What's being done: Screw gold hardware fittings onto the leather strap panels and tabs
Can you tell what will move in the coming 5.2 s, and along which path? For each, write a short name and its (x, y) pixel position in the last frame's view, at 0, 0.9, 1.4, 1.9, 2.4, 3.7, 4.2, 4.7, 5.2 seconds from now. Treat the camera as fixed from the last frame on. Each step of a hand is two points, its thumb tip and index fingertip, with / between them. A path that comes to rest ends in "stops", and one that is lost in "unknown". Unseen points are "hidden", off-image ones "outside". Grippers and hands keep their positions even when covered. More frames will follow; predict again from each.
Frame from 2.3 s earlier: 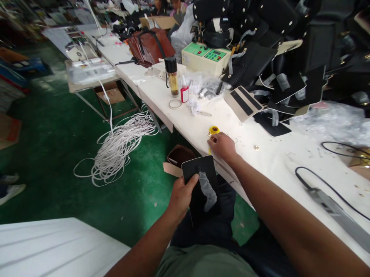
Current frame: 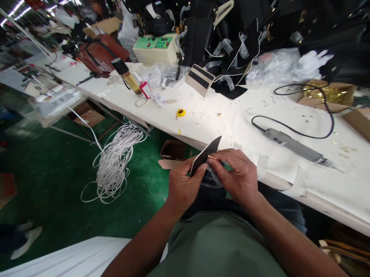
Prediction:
black and beige leather panel: (206, 156) (209, 163) (210, 160) (210, 161) (222, 163) (244, 182) (250, 178) (249, 177) (245, 175)
gold ring fitting: (210, 156) (211, 164) (212, 161) (211, 160) hidden hidden hidden hidden hidden
left hand: (205, 165)/(208, 157) (208, 171)/(211, 162) (210, 170)/(212, 162) (211, 176)/(210, 160) (211, 172)/(217, 158) (255, 155)/(251, 147) (254, 152)/(250, 146) (254, 152)/(251, 145) (254, 154)/(258, 142)
right hand: (211, 159)/(210, 159) (212, 168)/(211, 168) (213, 162)/(212, 164) (214, 169)/(210, 162) (222, 171)/(218, 162) (262, 157)/(266, 161) (259, 154)/(261, 153) stops

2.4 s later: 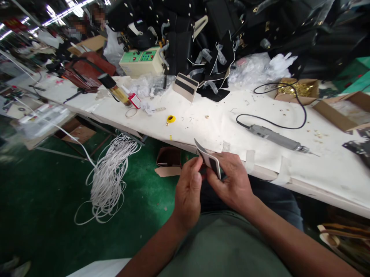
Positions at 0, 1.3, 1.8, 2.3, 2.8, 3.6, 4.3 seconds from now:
black and beige leather panel: (209, 162) (235, 177) (240, 173) (240, 173) (236, 172) stops
left hand: (199, 171)/(205, 157) (242, 151)/(238, 144) (241, 148)/(238, 143) (241, 149)/(238, 142) (242, 150)/(243, 139) (242, 148)/(244, 145) (243, 151)/(243, 146)
right hand: (210, 169)/(205, 161) (247, 152)/(252, 155) (246, 150)/(247, 148) (245, 150)/(247, 149) (246, 150)/(248, 149) (326, 143)/(322, 145) (327, 138)/(325, 143)

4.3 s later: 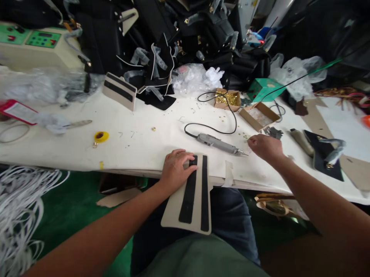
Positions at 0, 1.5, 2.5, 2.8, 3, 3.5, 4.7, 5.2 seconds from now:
black and beige leather panel: (188, 194) (194, 201) (193, 200) (192, 198) (191, 198) (192, 201) (193, 203) (194, 204)
grey electric screwdriver: (220, 144) (220, 144) (220, 144) (217, 144) (218, 144) (228, 125) (222, 136) (221, 136)
right hand: (250, 142)/(250, 145) (194, 164)/(195, 165) (194, 162)/(196, 166) (209, 150)/(212, 142) (215, 148)/(217, 140) (197, 140)/(205, 144) (188, 151)/(192, 153) (188, 152)/(190, 150)

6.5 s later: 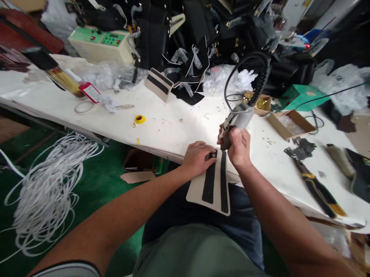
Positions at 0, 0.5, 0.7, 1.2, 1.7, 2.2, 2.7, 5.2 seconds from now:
black and beige leather panel: (210, 182) (209, 180) (208, 181) (205, 178) (167, 188) (148, 195) (123, 180) (163, 190)
grey electric screwdriver: (237, 123) (232, 141) (235, 146) stops
small gold screw: (214, 155) (214, 155) (214, 155) (188, 159) (153, 165) hidden hidden hidden
left hand: (215, 160)/(216, 153) (214, 159)/(214, 153) (214, 159)/(212, 153) (199, 172)/(198, 162) (151, 194)/(125, 183) (145, 195)/(151, 184) (124, 180)/(123, 168) (163, 192)/(166, 176)
right hand: (232, 128)/(222, 135) (233, 146)/(236, 140) (226, 165)/(230, 157) (210, 182)/(210, 170) (175, 170)/(170, 163) (153, 184)/(146, 180) (127, 168)/(120, 170) unknown

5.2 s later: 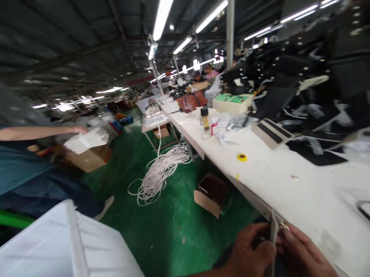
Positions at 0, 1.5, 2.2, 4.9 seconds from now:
black and beige leather panel: (273, 242) (324, 261) (323, 264) outside
left hand: (283, 246)/(274, 228) (319, 265)/(323, 255) (320, 266)/(324, 263) outside/(340, 243)

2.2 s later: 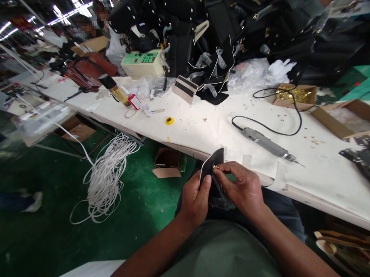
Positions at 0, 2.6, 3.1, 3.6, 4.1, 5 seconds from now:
black and beige leather panel: (213, 173) (227, 177) (240, 174) (242, 185) (240, 182) (237, 164)
left hand: (209, 176)/(215, 171) (226, 174)/(219, 155) (241, 173)/(233, 162) (243, 158)/(238, 151) (242, 155)/(240, 150) (246, 163)/(237, 149)

